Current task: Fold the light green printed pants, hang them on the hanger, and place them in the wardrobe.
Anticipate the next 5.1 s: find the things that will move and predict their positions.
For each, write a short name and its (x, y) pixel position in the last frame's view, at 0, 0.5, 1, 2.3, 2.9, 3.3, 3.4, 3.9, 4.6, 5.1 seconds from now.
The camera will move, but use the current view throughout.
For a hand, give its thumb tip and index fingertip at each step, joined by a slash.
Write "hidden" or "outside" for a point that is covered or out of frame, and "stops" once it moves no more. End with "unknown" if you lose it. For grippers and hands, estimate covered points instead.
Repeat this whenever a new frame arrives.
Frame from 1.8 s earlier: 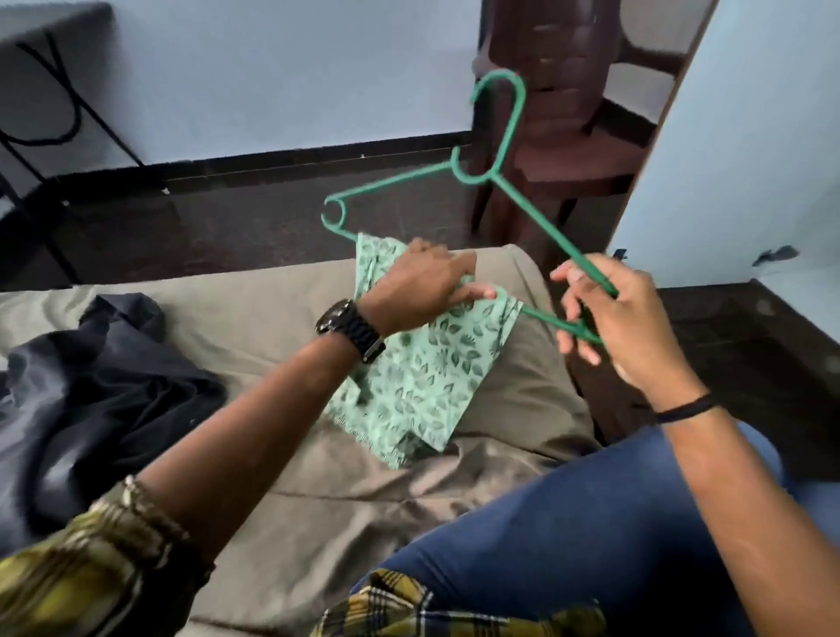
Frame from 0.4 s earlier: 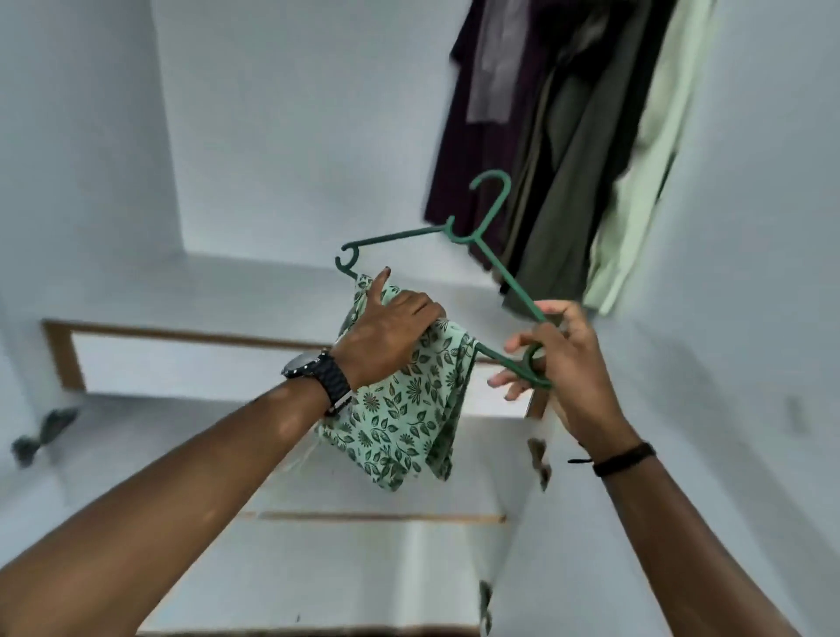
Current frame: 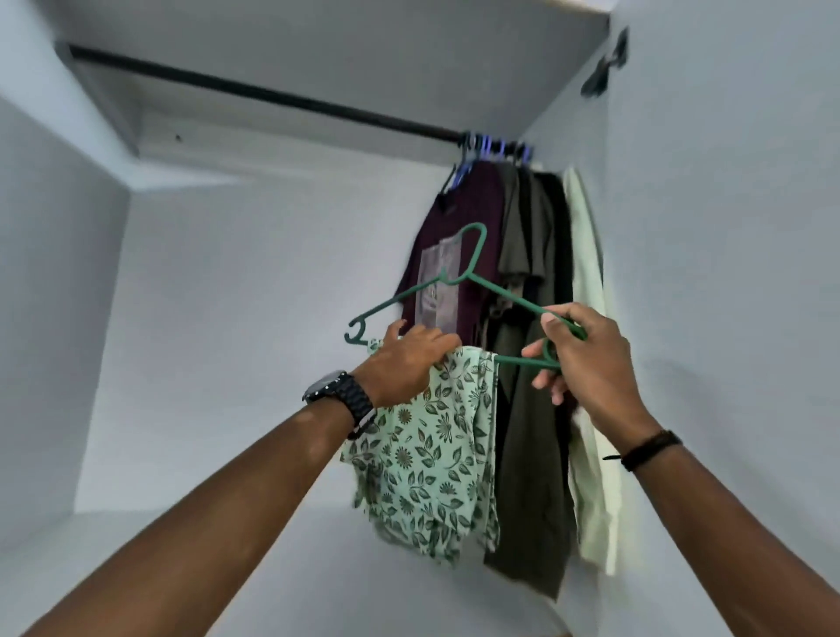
green plastic hanger: (462, 305) (419, 229) (422, 201) (440, 181) (436, 202) (441, 193) (439, 193) (432, 200) hidden hidden
light green leaf-print pants: (427, 444) (417, 332) (430, 279) (437, 247) (441, 267) (443, 250) (439, 250) (425, 253) hidden hidden
left hand: (407, 359)/(457, 342) (413, 273)/(432, 258) (450, 231)/(437, 204) (441, 218)/(439, 202) (454, 227)/(443, 211) (449, 261)/(444, 231) (446, 262)/(444, 233) (417, 291)/(418, 265) (293, 475)/(301, 449) outside/(113, 605)
right hand: (547, 314)/(534, 315) (476, 210)/(468, 214) (472, 170)/(468, 180) (467, 133)/(466, 140) (454, 215)/(443, 189) (482, 180)/(488, 178) (476, 182)/(483, 178) (441, 288)/(440, 272) (317, 476)/(311, 461) (142, 620)/(125, 607)

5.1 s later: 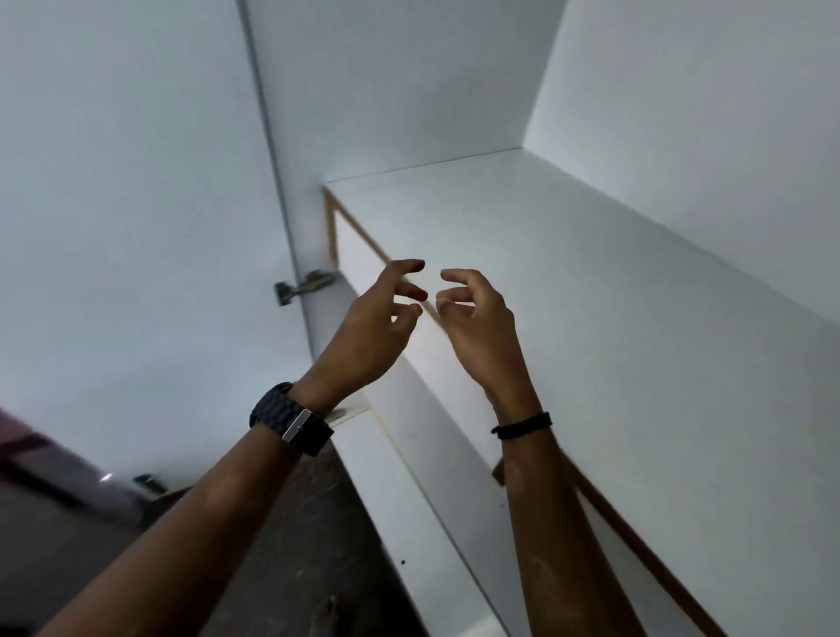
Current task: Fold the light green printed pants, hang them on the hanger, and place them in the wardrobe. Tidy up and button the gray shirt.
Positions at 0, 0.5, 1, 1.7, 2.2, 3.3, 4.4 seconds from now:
left hand: (410, 303)/(424, 262) (40, 409)/(37, 363) outside outside outside unknown
right hand: (443, 298)/(438, 272) (58, 375)/(47, 358) outside outside outside unknown

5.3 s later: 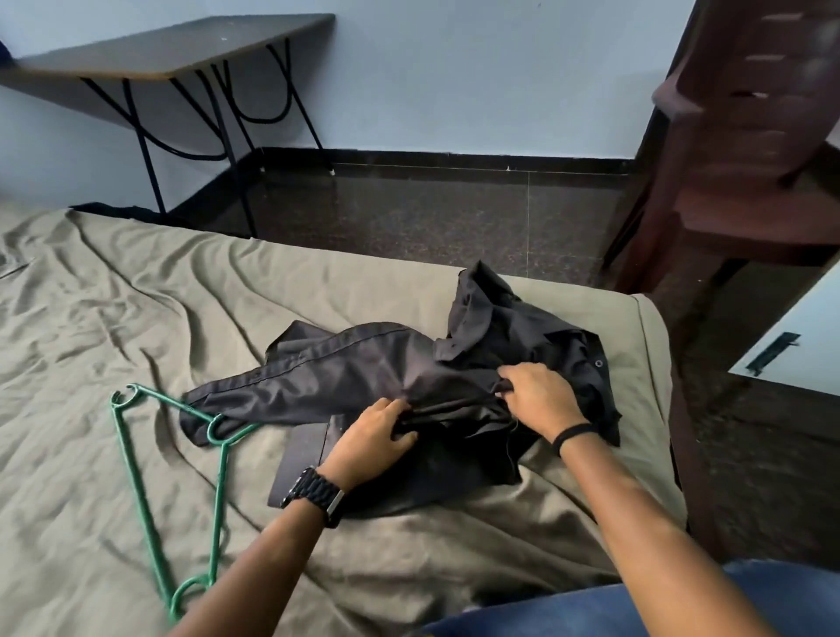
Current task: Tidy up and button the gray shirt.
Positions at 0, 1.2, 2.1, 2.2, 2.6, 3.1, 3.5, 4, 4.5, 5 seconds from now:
dark gray button-up shirt: (440, 394) (457, 423) (477, 414) (489, 395) (516, 290) (653, 86) outside outside outside outside
left hand: (414, 431)/(411, 403) (471, 320)/(467, 333) (490, 267)/(495, 273) (537, 244)/(512, 252) (561, 58)/(534, 74) outside outside unknown
right hand: (498, 386)/(496, 374) (512, 375)/(499, 356) (540, 278)/(542, 274) (548, 248)/(538, 246) (690, 140)/(650, 158) outside unknown

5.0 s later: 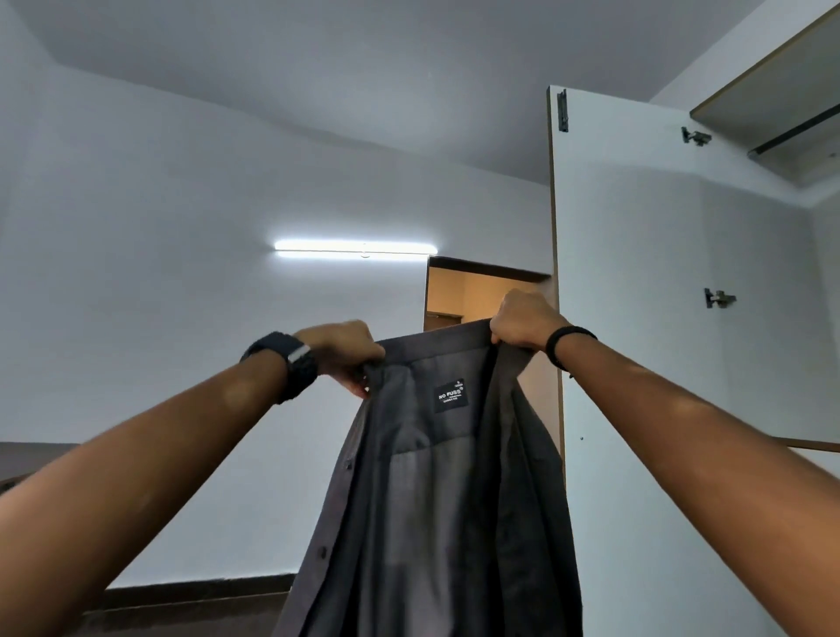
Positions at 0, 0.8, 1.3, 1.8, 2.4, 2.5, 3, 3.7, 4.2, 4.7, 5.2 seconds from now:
dark gray button-up shirt: (440, 499) (445, 419) (434, 331) outside outside outside outside outside outside outside outside
left hand: (375, 362)/(379, 374) (384, 215)/(362, 227) outside (300, 500)/(278, 504) outside outside outside outside outside outside outside
right hand: (496, 323)/(497, 332) (476, 244)/(510, 247) (490, 29)/(549, 28) (371, 523)/(376, 522) outside outside outside outside outside outside outside

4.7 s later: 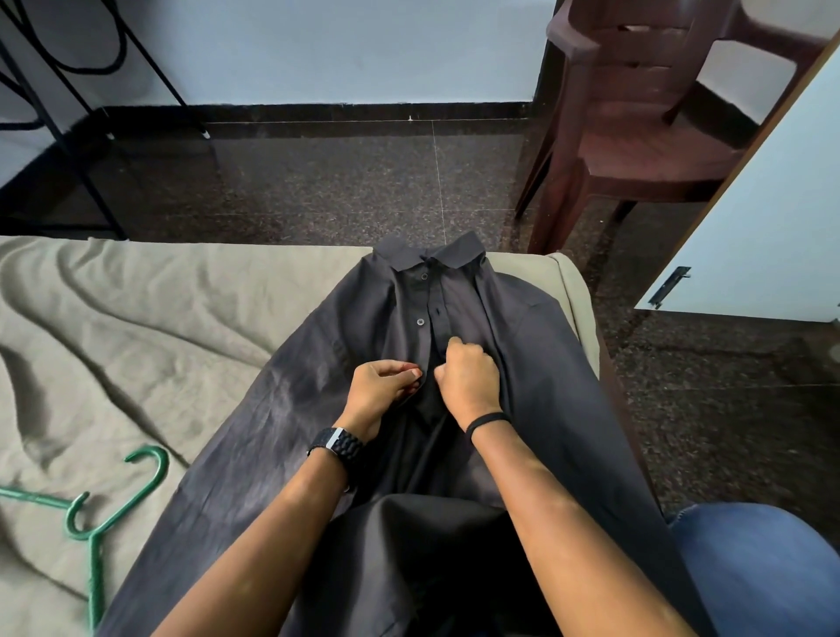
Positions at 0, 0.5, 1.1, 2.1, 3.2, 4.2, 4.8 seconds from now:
left hand: (419, 373)/(421, 373) (418, 373)/(417, 368) (418, 372)/(421, 365) (428, 357)/(422, 348) (417, 382)/(423, 378) (434, 389)/(437, 388) (431, 387)/(429, 380)
right hand: (450, 358)/(450, 353) (434, 371)/(431, 367) (431, 368)/(427, 361) (435, 362)/(433, 360) (437, 384)/(446, 377) (437, 390)/(440, 375) (438, 390)/(434, 367)

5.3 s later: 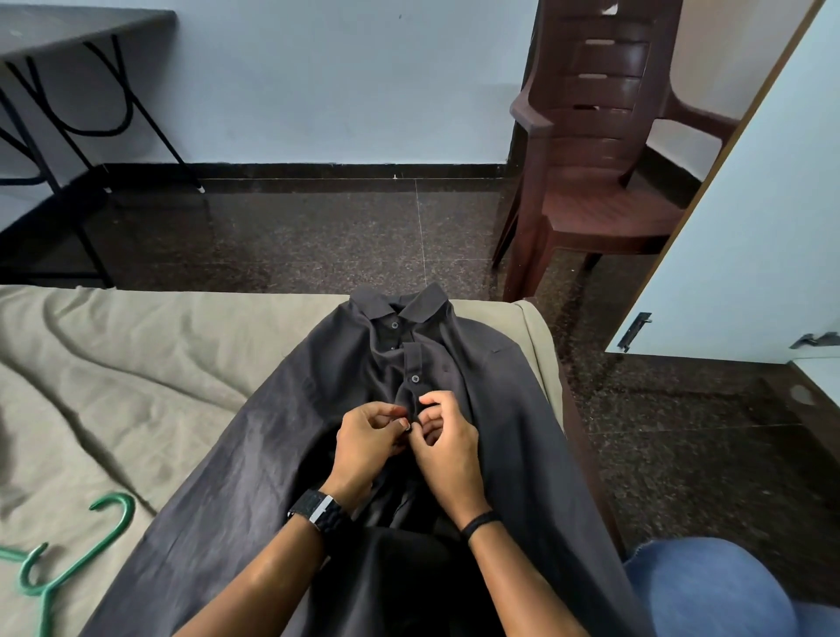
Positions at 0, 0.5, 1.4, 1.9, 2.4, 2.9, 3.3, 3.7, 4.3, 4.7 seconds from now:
dark gray button-up shirt: (391, 486) (392, 480) (393, 492) (401, 482) (385, 507) (385, 518) (386, 525) (388, 534) (395, 537) (396, 534)
left hand: (404, 424)/(406, 417) (399, 419)/(400, 415) (399, 413)/(396, 404) (404, 380)/(401, 373) (383, 446)/(389, 439) (369, 471)/(379, 457) (387, 454)/(382, 444) (382, 466)/(390, 455) (392, 460)/(405, 451) (389, 454)/(392, 448)
right hand: (413, 426)/(418, 402) (408, 425)/(412, 403) (408, 419)/(430, 400) (421, 385)/(436, 375) (410, 457)/(403, 450) (409, 467)/(416, 454) (417, 447)/(414, 442) (406, 448)/(411, 450) (393, 457)/(404, 466) (419, 462)/(421, 453)

